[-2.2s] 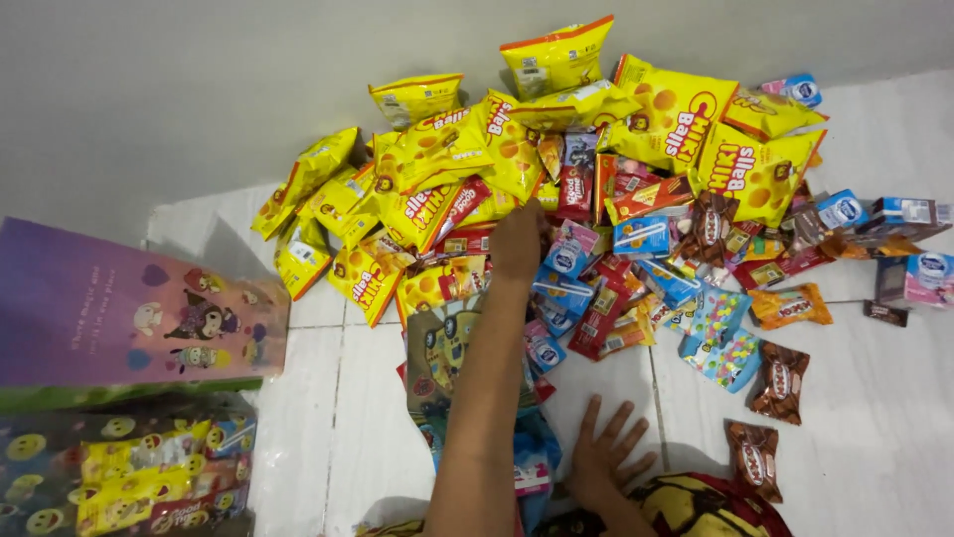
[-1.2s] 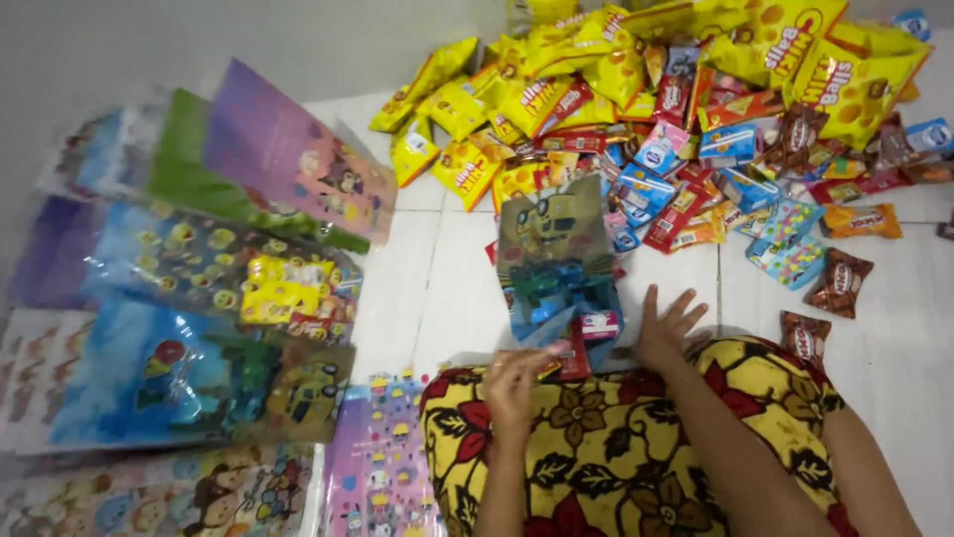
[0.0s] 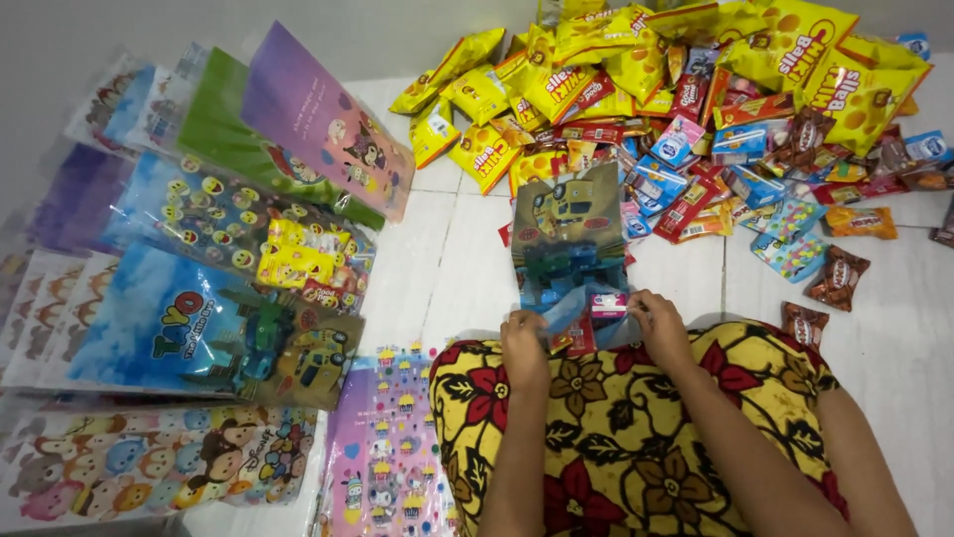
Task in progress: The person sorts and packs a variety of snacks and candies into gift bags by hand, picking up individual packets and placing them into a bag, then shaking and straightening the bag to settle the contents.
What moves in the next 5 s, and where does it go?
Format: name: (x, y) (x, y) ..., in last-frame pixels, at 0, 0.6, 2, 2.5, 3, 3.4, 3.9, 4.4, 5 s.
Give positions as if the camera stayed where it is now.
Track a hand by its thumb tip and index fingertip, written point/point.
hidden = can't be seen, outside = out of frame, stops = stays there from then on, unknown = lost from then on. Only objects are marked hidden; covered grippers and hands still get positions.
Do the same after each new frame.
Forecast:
blue Tayo gift bag: (571, 257) (582, 265) (602, 311) (605, 308) (598, 288) (592, 206) (564, 204) (455, 218) (452, 217)
left hand: (539, 328)/(545, 327) (535, 315)/(529, 314) (493, 295)/(499, 299) (554, 352)/(510, 290) (581, 339)/(565, 314) (584, 333)/(550, 291) (588, 338)/(565, 299) (549, 316)/(523, 287) (546, 316)/(532, 290)
right hand: (627, 306)/(626, 305) (667, 314)/(667, 313) (743, 266)/(737, 268) (678, 326)/(699, 275) (615, 342)/(631, 319) (630, 331)/(636, 311) (601, 334)/(635, 322) (598, 304)/(607, 283) (561, 333)/(578, 264)

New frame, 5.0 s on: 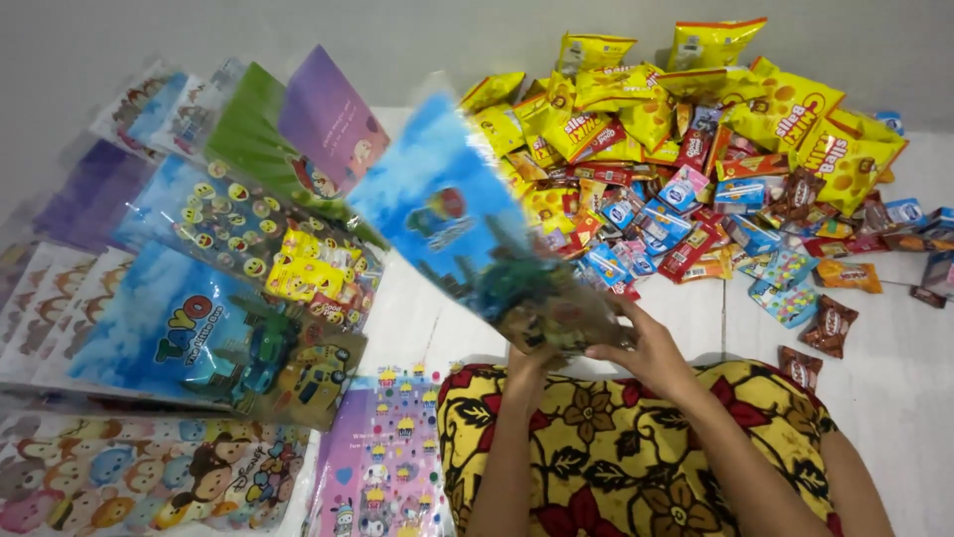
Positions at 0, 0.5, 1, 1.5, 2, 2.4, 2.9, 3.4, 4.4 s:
blue Tayo gift bag: (474, 239) (444, 252) (557, 223) (619, 268) (599, 265) (607, 254) (622, 276) (629, 279) (617, 294)
left hand: (560, 341)/(546, 315) (542, 337)/(526, 308) (581, 350)/(556, 322) (603, 354)/(585, 331) (605, 361)/(576, 326) (598, 359)/(571, 324) (577, 342)/(562, 318) (579, 358)/(554, 318) (594, 360)/(581, 336)
right hand: (583, 354)/(600, 291) (597, 327)/(598, 312) (641, 332)/(653, 311) (647, 357)/(649, 350) (650, 332)/(637, 338) (665, 339)/(657, 327) (653, 344)/(659, 328) (637, 361)/(643, 334) (642, 350)/(645, 338)

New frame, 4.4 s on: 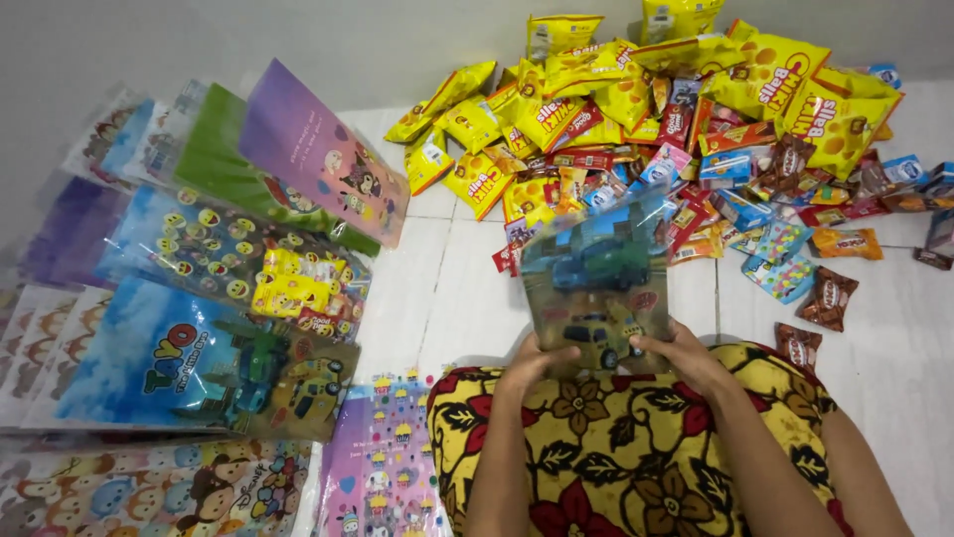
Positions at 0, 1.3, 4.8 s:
blue Tayo gift bag: (599, 283) (627, 321) (644, 216)
left hand: (580, 353)/(568, 328) (579, 285)/(565, 255) unknown
right hand: (628, 339)/(632, 325) (703, 273)/(705, 249) (730, 221)/(717, 180)

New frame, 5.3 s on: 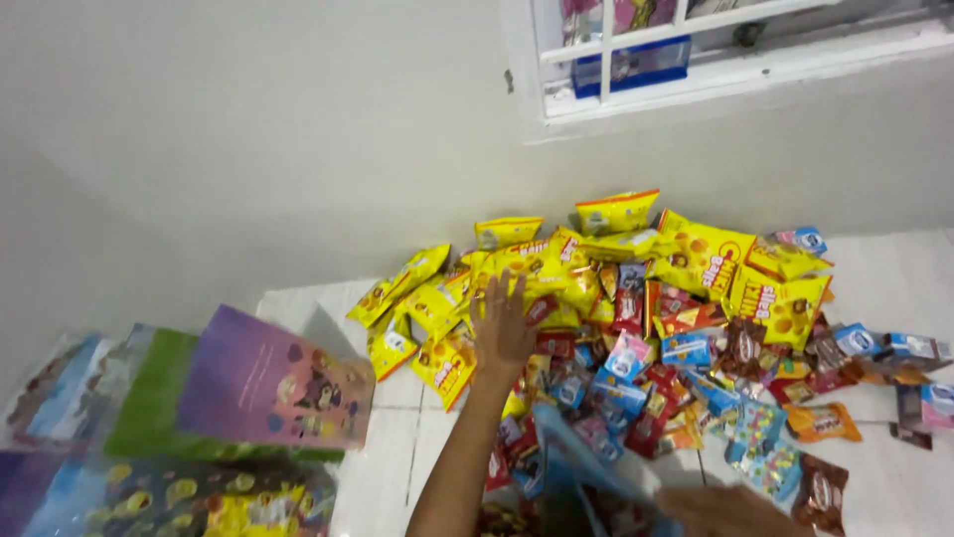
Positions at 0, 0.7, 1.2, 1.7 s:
blue Tayo gift bag: (596, 477) (616, 515) outside outside
yellow Chiki Balls packet: (529, 264) (516, 329) outside hidden
left hand: (532, 328)/(523, 278) (482, 373)/(441, 309) outside/(607, 496) outside/(548, 501)
right hand: outside/(685, 479) outside/(695, 500) outside/(715, 509) (731, 531)/(720, 504)

